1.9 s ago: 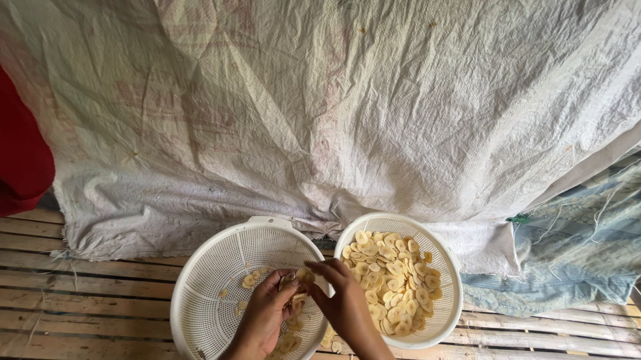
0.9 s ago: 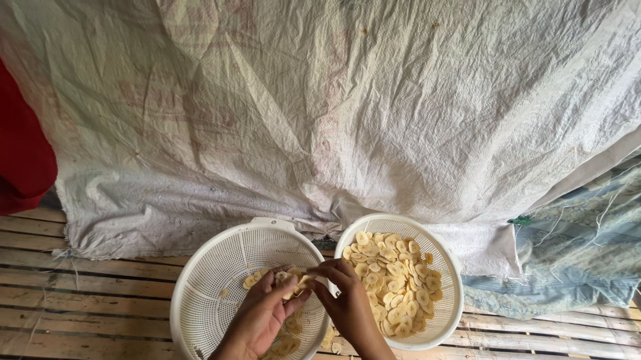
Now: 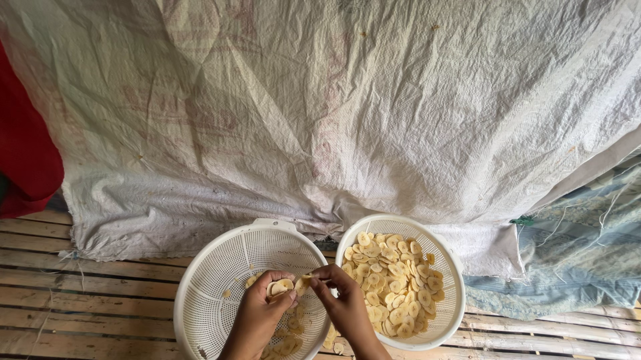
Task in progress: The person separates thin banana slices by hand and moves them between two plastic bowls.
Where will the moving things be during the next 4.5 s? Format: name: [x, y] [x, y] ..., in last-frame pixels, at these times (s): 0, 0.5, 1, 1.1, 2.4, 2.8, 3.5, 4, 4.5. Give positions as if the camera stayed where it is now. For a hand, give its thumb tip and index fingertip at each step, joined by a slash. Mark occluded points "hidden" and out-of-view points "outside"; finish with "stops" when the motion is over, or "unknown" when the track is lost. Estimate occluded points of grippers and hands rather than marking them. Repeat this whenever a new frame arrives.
small handful of banana slices: [283, 286] [291, 283] [297, 286] [290, 282] [307, 281] [303, 280] [304, 278] [314, 283] [313, 282]
left hand: [294, 293]/[294, 282] [291, 290]/[295, 282] [301, 292]/[304, 285] [295, 288]/[298, 282] [300, 282]/[311, 267] [305, 287]/[312, 264] [305, 292]/[313, 263] [317, 301]/[322, 270] [310, 290]/[320, 274]
right hand: [311, 283]/[310, 280] [365, 261]/[368, 258] [322, 288]/[323, 282] [324, 283]/[322, 283] [374, 260]/[372, 247] [332, 287]/[333, 278] [331, 293]/[332, 283] [324, 296]/[322, 278] [378, 261]/[377, 253]

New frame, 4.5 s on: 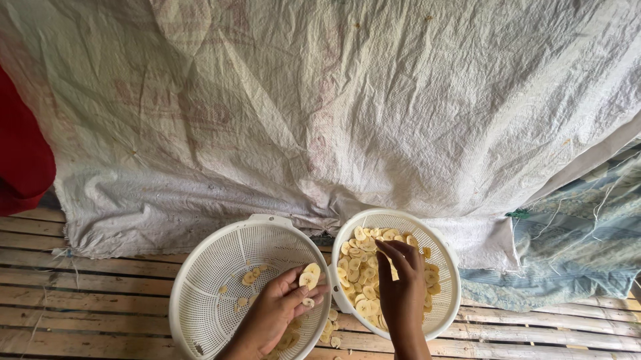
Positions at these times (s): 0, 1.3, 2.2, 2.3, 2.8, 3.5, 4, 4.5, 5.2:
large white plastic colander: [250, 293] [250, 293] [250, 293] [250, 293] [249, 290] [236, 282] [249, 258] [251, 260] [246, 269]
large handful of banana slices: [288, 337] [288, 337] [288, 337] [288, 337] [288, 337] [288, 337] [282, 284] [295, 294] [296, 297]
left hand: [306, 288]/[316, 272] [311, 280]/[316, 276] [265, 265]/[263, 254] [261, 279]/[264, 261] [216, 268]/[207, 230] [223, 259]/[223, 241] [284, 281]/[263, 272] [296, 302]/[298, 288] [305, 307]/[302, 291]
right hand: [373, 257]/[372, 249] [332, 281]/[330, 264] [392, 252]/[390, 243] [361, 279]/[359, 265] [312, 325]/[319, 296] [308, 293]/[315, 277] [308, 285]/[317, 272] [308, 282]/[313, 272] [311, 281]/[315, 269]

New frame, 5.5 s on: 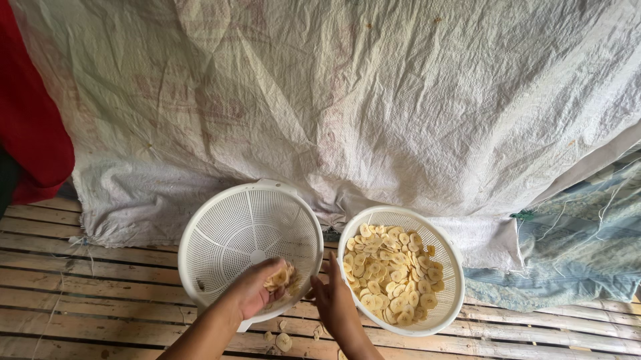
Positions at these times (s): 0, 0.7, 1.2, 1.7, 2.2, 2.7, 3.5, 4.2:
large handful of banana slices: [280, 278] [294, 259] [302, 255] [307, 249] [317, 260] [313, 268] [320, 259] [320, 257]
left hand: [283, 260]/[291, 268] [290, 247]/[305, 247] [293, 246]/[311, 245] [311, 258]/[316, 241] [319, 264]/[327, 250] [314, 265]/[322, 260] [318, 248]/[327, 248] [309, 247]/[324, 245]
right hand: [313, 277]/[330, 250] [298, 273]/[298, 252] [309, 265]/[307, 250] [320, 251]/[320, 247] [346, 247]/[347, 231] [328, 254]/[327, 247] [359, 249]/[362, 231] [365, 248]/[370, 238]

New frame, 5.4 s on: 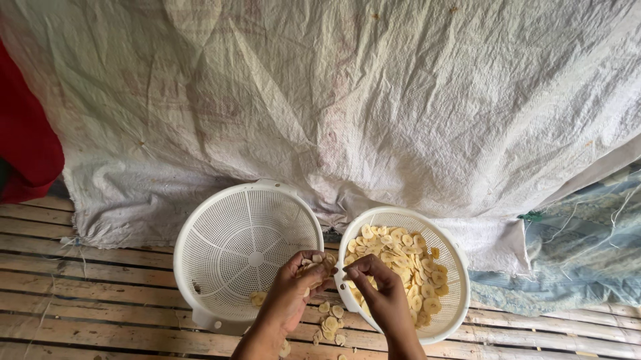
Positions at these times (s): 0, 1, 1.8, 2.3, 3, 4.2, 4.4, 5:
large handful of banana slices: [317, 266] [321, 273] [315, 282] [316, 277] [322, 277] [311, 283] [314, 285] [317, 284]
left hand: [323, 265]/[323, 258] [332, 270]/[329, 264] [308, 266]/[326, 259] [314, 269]/[326, 256] [328, 270]/[327, 264] [303, 269]/[324, 261] [312, 280]/[329, 262] [309, 267]/[333, 255]
right hand: [346, 271]/[344, 272] [338, 269]/[338, 263] [325, 281]/[322, 266] [332, 273]/[332, 264] [340, 262]/[335, 266] [319, 292]/[312, 280] [331, 278]/[327, 273] [322, 299]/[317, 280]

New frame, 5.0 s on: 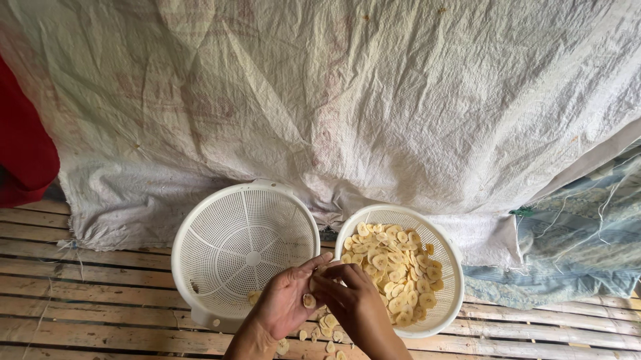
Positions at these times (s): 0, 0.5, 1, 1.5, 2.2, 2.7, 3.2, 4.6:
large handful of banana slices: [316, 284] [322, 283] [328, 284] [324, 280] [327, 282] [326, 289] [329, 283] [353, 284]
left hand: [307, 268]/[331, 255] [322, 277]/[336, 259] [329, 274]/[341, 274] [312, 259]/[330, 260] [322, 284]/[340, 263] [323, 279]/[339, 273] [331, 276]/[335, 277] [354, 271]/[367, 266]
right hand: [320, 299]/[315, 280] [335, 286]/[334, 263] [344, 277]/[345, 267] [364, 258]/[368, 253] [386, 250]/[395, 241] [342, 277]/[342, 271] [344, 271]/[341, 266] [365, 274]/[363, 261]

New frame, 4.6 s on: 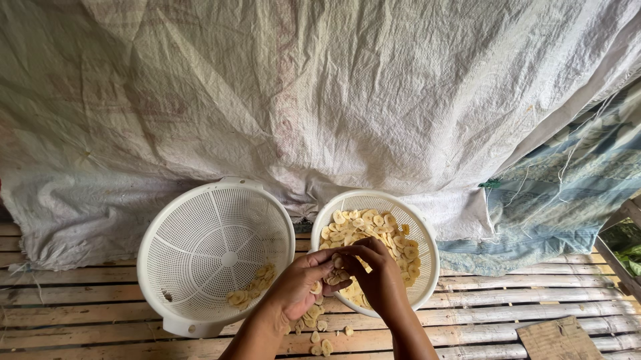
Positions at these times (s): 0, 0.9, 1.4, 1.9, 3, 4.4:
large handful of banana slices: [335, 274] [320, 279] [317, 285] [324, 283] [319, 278] [319, 288]
left hand: [334, 261]/[347, 255] [319, 263]/[331, 258] [322, 267]/[332, 269] [330, 267]/[340, 264] [322, 276]/[330, 254] [314, 292]/[329, 257]
right hand: [345, 263]/[342, 250] [328, 272]/[325, 260] [328, 283]/[328, 270] [352, 265]/[353, 262] [374, 252]/[369, 245] [351, 257]/[346, 253]

